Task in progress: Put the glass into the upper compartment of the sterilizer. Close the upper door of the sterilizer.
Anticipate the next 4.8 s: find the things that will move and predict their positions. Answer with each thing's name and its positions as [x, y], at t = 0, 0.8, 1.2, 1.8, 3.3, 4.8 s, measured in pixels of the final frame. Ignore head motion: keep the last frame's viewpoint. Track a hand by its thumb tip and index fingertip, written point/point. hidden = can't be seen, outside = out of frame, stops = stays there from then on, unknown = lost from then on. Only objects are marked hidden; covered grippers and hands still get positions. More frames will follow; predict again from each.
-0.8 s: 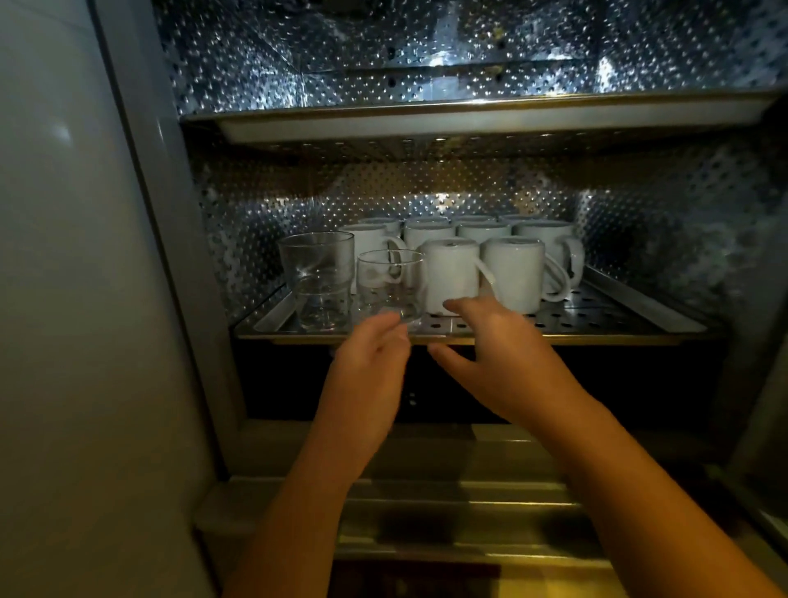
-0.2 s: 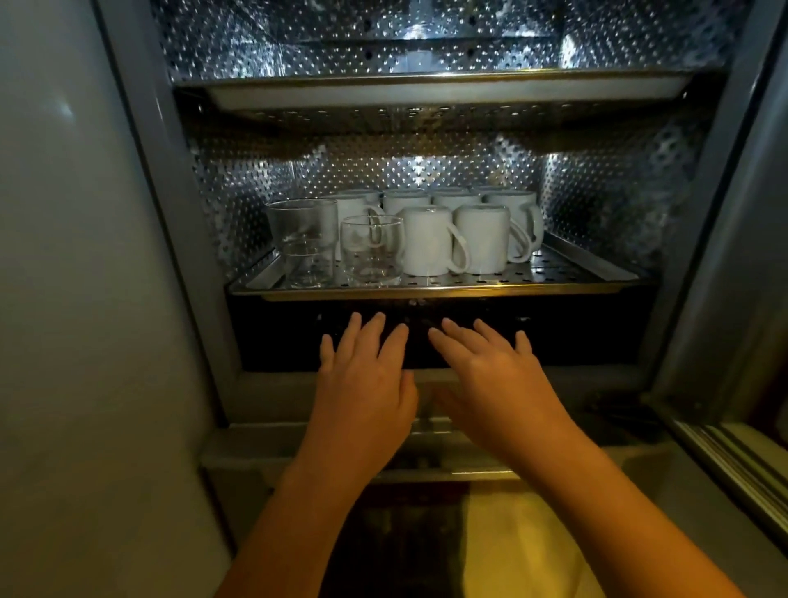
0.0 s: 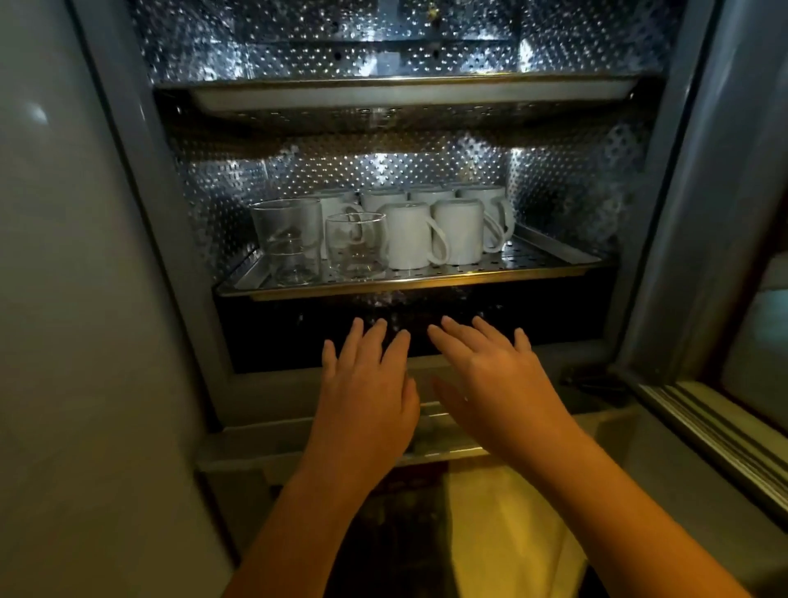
left hand: [412, 362]/[404, 305] [710, 566]/[691, 452] outside unknown
right hand: [430, 373]/[421, 306] [702, 561]/[682, 455] outside unknown

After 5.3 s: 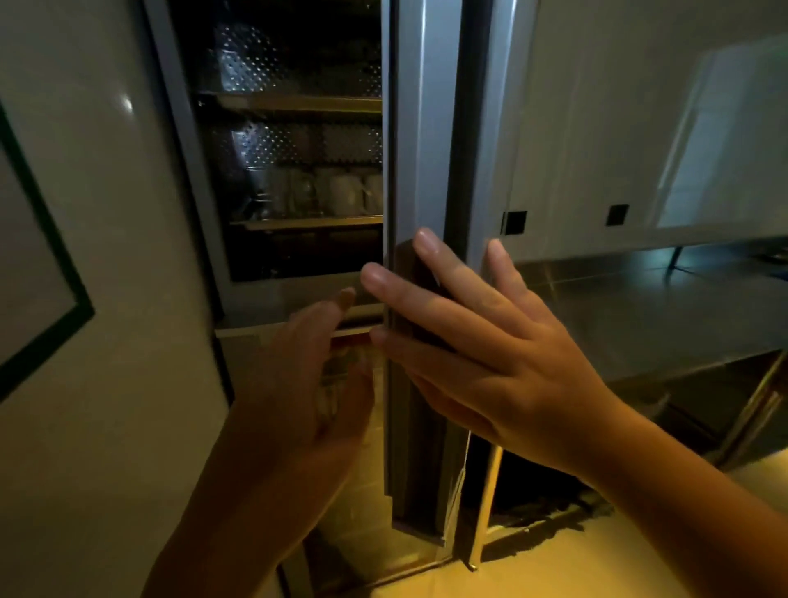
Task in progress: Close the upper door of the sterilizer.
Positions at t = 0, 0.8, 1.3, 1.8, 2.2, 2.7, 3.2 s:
sterilizer door with glass panel: [453, 210] [387, 175] [367, 185] [347, 171] [334, 165] [328, 174] [332, 181]
left hand: [380, 353]/[373, 293] [226, 387]/[257, 369] [202, 389]/[176, 364] [227, 347]/[199, 336] [238, 312]/[214, 293] [222, 311]/[195, 274] [225, 303]/[199, 278]
right hand: [407, 344]/[374, 314] [310, 359]/[262, 314] [257, 330]/[204, 289] [247, 323]/[207, 283] [243, 292]/[222, 262] [250, 287]/[222, 245] [254, 287]/[227, 248]

